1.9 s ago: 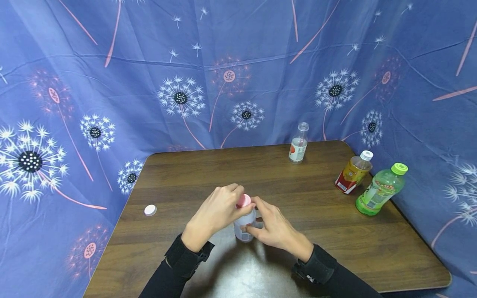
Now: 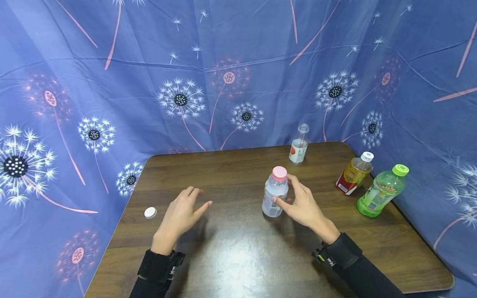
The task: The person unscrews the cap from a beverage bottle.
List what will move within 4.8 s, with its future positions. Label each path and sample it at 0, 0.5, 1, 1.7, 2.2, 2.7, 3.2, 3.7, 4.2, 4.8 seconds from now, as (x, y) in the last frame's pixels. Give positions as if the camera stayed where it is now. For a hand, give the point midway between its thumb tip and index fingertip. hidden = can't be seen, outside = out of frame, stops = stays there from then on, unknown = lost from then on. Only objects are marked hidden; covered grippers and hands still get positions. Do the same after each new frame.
clear bottle with pink cap: (275, 194) (301, 167) (321, 152) (328, 149) (332, 151) stops
left hand: (207, 201) (196, 207) (190, 210) (191, 212) (190, 214) (190, 216) (192, 219) (191, 220) stops
right hand: (280, 188) (308, 162) (330, 145) (338, 141) (343, 144) (345, 141) (343, 125) (321, 124) (307, 136) (304, 140)

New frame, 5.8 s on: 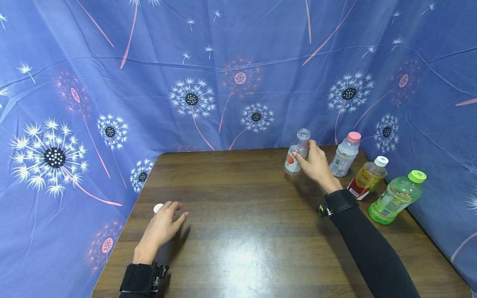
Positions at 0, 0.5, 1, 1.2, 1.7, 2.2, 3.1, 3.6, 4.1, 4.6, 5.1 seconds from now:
small clear bottle with white and orange label: (297, 153) (287, 174) (275, 198) (271, 208) (267, 222) stops
white bottle cap: (158, 208) (161, 208) (164, 209) (165, 210) (165, 209) (164, 209) (164, 209) (166, 206) (184, 195) (211, 188) (249, 194)
left hand: (183, 212) (175, 209) (170, 206) (169, 209) (167, 209) (166, 211) (163, 211) (164, 205) (184, 193) (212, 187) (251, 194)
right hand: (303, 148) (292, 170) (278, 196) (272, 207) (268, 220) (268, 223) stops

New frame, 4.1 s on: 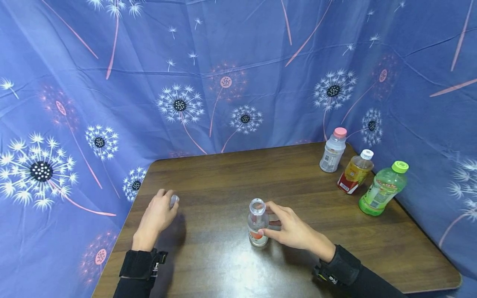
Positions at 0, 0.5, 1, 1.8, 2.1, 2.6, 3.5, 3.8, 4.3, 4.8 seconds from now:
white bottle cap: (174, 200) (200, 191) (235, 194) (258, 202) (258, 206) (258, 210) (256, 205) stops
left hand: (174, 199) (202, 190) (239, 194) (260, 207) (260, 210) (261, 213) (263, 208) stops

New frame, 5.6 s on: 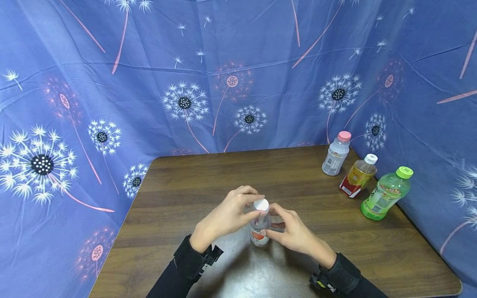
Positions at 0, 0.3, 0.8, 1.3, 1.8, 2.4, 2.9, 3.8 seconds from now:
small clear bottle with white and orange label: (260, 225) (260, 225) (259, 225) (259, 225) (262, 220) (283, 189) (300, 167) (310, 157)
white bottle cap: (261, 204) (261, 205) (261, 204) (261, 204) (263, 200) (286, 168) (305, 147) (316, 138)
left hand: (266, 208) (268, 211) (268, 211) (268, 211) (260, 207) (230, 198) (211, 197) (199, 201)
right hand: (263, 225) (263, 225) (263, 225) (263, 225) (264, 218) (288, 184) (306, 161) (317, 152)

